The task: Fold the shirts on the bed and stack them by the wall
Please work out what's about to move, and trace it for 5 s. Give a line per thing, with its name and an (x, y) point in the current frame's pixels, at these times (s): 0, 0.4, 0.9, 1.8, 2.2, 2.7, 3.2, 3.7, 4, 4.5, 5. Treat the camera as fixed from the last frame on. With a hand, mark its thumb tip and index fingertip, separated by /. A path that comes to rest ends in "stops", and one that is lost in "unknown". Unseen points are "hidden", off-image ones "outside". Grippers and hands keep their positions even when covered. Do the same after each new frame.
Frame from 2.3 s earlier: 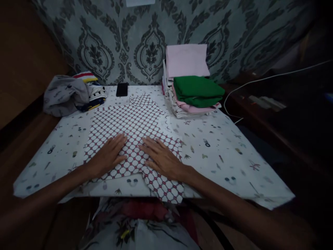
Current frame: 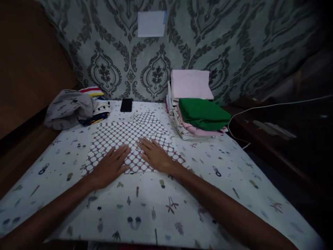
white shirt with red lattice pattern: (133, 144) (132, 145) (134, 148) (128, 153) (134, 153) (134, 153) (136, 151) (133, 152) stops
left hand: (126, 164)/(128, 148) (108, 154)/(111, 141) (109, 123)/(110, 123) (99, 145)/(101, 144) (105, 135)/(104, 135) (110, 134)/(111, 131) (132, 145)/(128, 133) (110, 146)/(105, 134) (110, 145)/(105, 134) (112, 157)/(109, 142) (95, 135)/(93, 135)
right hand: (142, 152)/(138, 143) (154, 137)/(152, 132) (146, 110)/(148, 108) (166, 151)/(161, 148) (168, 131)/(167, 132) (165, 129)/(164, 125) (140, 139)/(146, 130) (152, 134)/(160, 128) (156, 133)/(164, 127) (139, 152)/(145, 139) (96, 180)/(99, 168)

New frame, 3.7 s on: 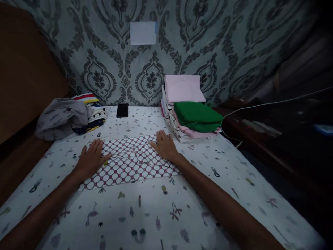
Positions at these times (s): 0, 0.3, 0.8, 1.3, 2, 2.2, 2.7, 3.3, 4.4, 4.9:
white shirt with red lattice pattern: (132, 160) (132, 159) (132, 160) (132, 160) (144, 158) (148, 158) (150, 158) (149, 157) (147, 157) (168, 156)
left hand: (107, 155)/(102, 142) (107, 154)/(102, 142) (110, 166)/(106, 151) (91, 145)/(89, 144) (114, 134)/(112, 126) (134, 136)/(131, 133) (135, 143)/(137, 140) (136, 147)/(139, 138) (131, 152)/(129, 147) (167, 150)/(165, 141)
right hand: (150, 140)/(157, 132) (154, 139)/(161, 131) (138, 159)/(143, 145) (94, 194)/(97, 181) (118, 175)/(117, 173) (132, 175)/(134, 171) (141, 171)/(140, 168) (124, 180)/(130, 158) (146, 135)/(141, 131) unknown

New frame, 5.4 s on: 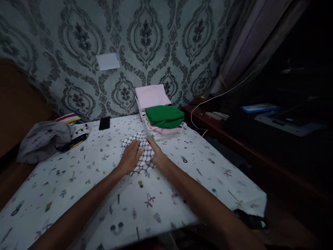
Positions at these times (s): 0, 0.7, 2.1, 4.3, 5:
white shirt with red lattice pattern: (139, 152) (137, 154) (138, 156) hidden (162, 108)
multicolor striped shirt: (68, 118) (68, 118) (68, 118) (73, 117) (62, 75)
left hand: (142, 149)/(140, 142) (137, 150)/(139, 143) (130, 166)/(129, 166) (72, 119)/(75, 119) (44, 75)/(40, 75)
right hand: (139, 141)/(140, 137) (139, 150)/(140, 144) (137, 142)/(137, 138) unknown

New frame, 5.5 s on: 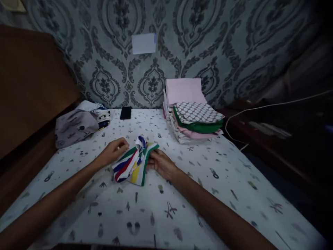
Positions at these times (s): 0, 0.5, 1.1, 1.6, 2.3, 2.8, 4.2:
multicolor striped shirt: (134, 162) (129, 159) (129, 159) (132, 159) (146, 155) (143, 153) (149, 159)
left hand: (132, 147)/(127, 149) (114, 144)/(110, 144) (118, 158)/(119, 156) (117, 149)/(116, 150) (132, 130)/(134, 131) unknown
right hand: (145, 150)/(146, 150) (151, 151)/(151, 146) (140, 165)/(140, 167) (145, 163)/(138, 163) (189, 173)/(183, 172) (172, 142)/(169, 140) (178, 188)/(173, 191)

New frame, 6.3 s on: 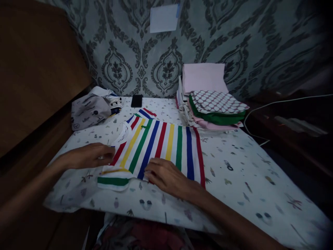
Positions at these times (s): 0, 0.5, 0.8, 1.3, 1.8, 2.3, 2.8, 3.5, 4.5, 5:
multicolor striped shirt: (153, 149) (156, 155) (158, 156) (158, 156) (156, 161) (156, 161) (157, 161) (155, 161) (160, 150) (158, 149)
right hand: (144, 173)/(143, 173) (178, 157)/(178, 146) (199, 139)/(198, 137) (198, 133)/(196, 134) (202, 150)/(196, 149) (204, 149)/(198, 148) (209, 143)/(203, 142) (190, 153)/(188, 144) (202, 165)/(198, 163) (203, 169)/(200, 160)

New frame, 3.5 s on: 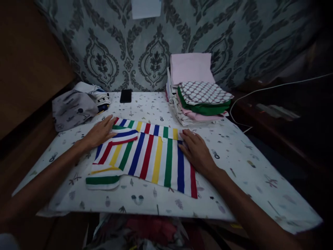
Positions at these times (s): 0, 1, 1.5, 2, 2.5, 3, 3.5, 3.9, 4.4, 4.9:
multicolor striped shirt: (146, 155) (149, 144) (148, 143) (149, 142) (148, 140) (148, 141) (149, 142) (145, 140) (145, 139) (138, 138)
left hand: (117, 132)/(117, 121) (118, 116)/(116, 122) (117, 128)/(114, 128) (116, 127)/(114, 127) (134, 144)/(136, 132) (126, 139)/(126, 128) (108, 135)/(104, 137) (155, 139)/(156, 139) (182, 131)/(184, 131) (148, 120)/(146, 118)
right hand: (179, 144)/(177, 135) (190, 155)/(186, 153) (190, 159)/(188, 150) (187, 152)/(187, 143) (173, 160)/(169, 150) (184, 158)/(181, 148) (187, 156)/(187, 149) (187, 155)/(191, 152) (192, 158)/(195, 164) (145, 146)/(144, 149)

